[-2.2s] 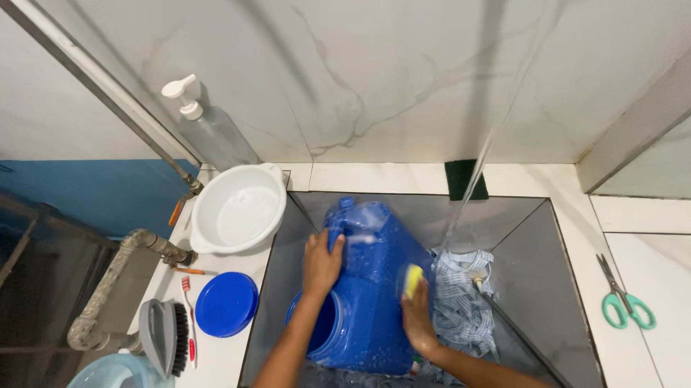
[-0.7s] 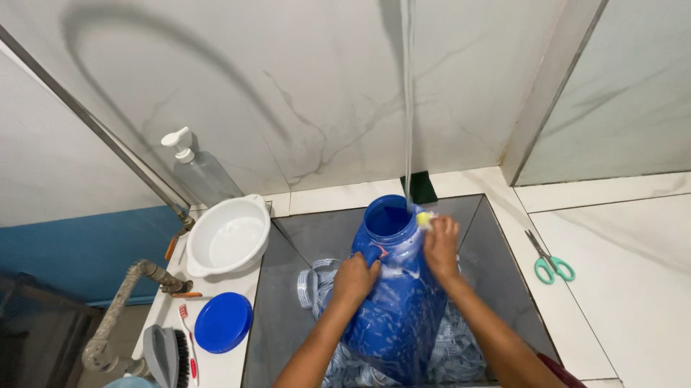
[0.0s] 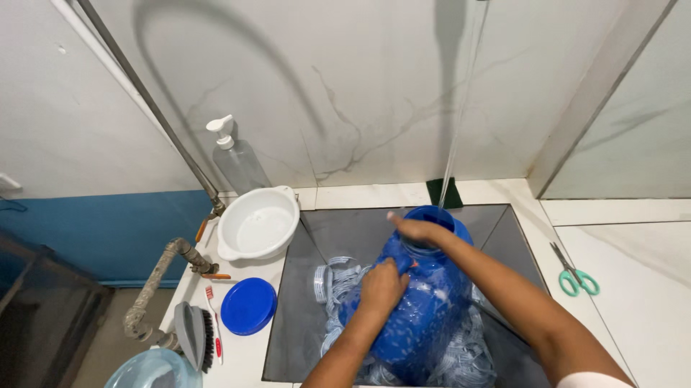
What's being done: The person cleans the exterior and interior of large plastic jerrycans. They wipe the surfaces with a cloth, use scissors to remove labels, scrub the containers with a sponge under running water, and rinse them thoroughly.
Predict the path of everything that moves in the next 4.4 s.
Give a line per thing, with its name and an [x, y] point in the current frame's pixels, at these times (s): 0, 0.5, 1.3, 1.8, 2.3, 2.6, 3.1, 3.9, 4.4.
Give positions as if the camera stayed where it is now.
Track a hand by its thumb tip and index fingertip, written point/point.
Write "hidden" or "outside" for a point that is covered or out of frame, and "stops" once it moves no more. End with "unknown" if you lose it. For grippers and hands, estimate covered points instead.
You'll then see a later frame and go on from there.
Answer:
large blue plastic jerrycan: [415, 300] [412, 289] [405, 299] [382, 306] [377, 312] [372, 310] [395, 287] [391, 295] [397, 291]
yellow and green sponge: hidden hidden hidden [389, 243] [375, 253] [440, 270] [397, 268] [437, 247] [398, 201]
left hand: [404, 274]/[391, 268] [393, 259]/[386, 253] [383, 262]/[382, 255] [335, 299]/[331, 290] [321, 303]/[315, 303] [326, 292]/[319, 296] [365, 253]/[347, 242] [390, 243]/[384, 262] [381, 228]/[382, 240]
right hand: [396, 213]/[400, 230] [399, 234]/[411, 243] [417, 310]/[443, 292] [401, 253]/[398, 239] [396, 268]/[390, 259] [429, 271]/[440, 263] [396, 281]/[392, 265] [438, 247]/[437, 234] [399, 211]/[399, 204]

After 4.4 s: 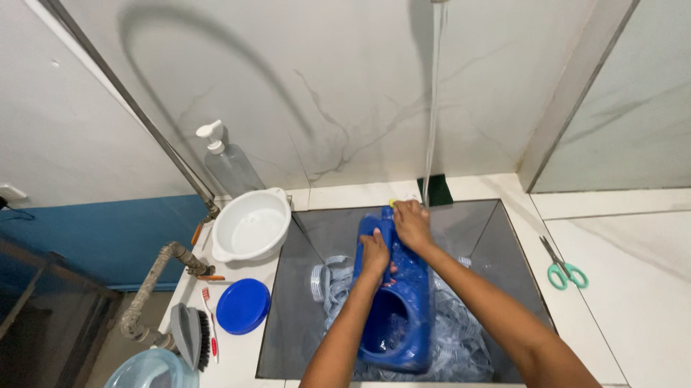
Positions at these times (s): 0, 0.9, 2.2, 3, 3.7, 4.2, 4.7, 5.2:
large blue plastic jerrycan: [395, 293] [414, 284] [398, 286] [414, 295] [362, 297] [314, 297] [302, 305] [305, 313]
yellow and green sponge: [394, 204] [420, 207] [244, 228] stops
scissors with teal handles: [561, 266] [561, 266] [561, 266] [561, 266] [549, 259] [540, 269] [470, 294] [454, 289]
left hand: [377, 231]/[379, 242] [407, 223]/[394, 231] [389, 239]/[373, 243] [415, 248]/[401, 234] [333, 283]/[328, 268] [218, 277]/[214, 263] [198, 277]/[198, 275] [204, 283]/[200, 279]
right hand: [396, 213]/[397, 206] [424, 199]/[419, 208] [424, 201]/[420, 207] [419, 190]/[417, 195] [544, 268]/[550, 263] [543, 284]/[548, 273] [476, 305]/[471, 282] [467, 296]/[454, 278]

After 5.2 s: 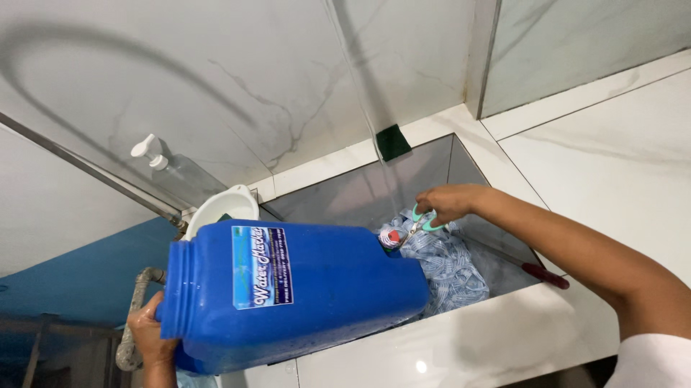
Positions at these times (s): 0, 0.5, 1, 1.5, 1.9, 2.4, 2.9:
large blue plastic jerrycan: [294, 291] [295, 283] [304, 289] [303, 285] [305, 282] [355, 252] [373, 244]
scissors with teal handles: [417, 225] [421, 241] [397, 209] [370, 202] [414, 187] [474, 167] [516, 171]
left hand: [185, 294]/[180, 292] [197, 293]/[188, 287] [204, 303]/[193, 298] [212, 306]/[200, 303] [213, 304]/[204, 305] [305, 256]/[295, 254] [353, 228]/[335, 225]
right hand: [436, 229]/[422, 216] [436, 249]/[440, 238] [387, 223]/[396, 221] [379, 207]/[382, 207] [409, 195]/[419, 201] [473, 174]/[478, 180] [427, 157]/[424, 159]

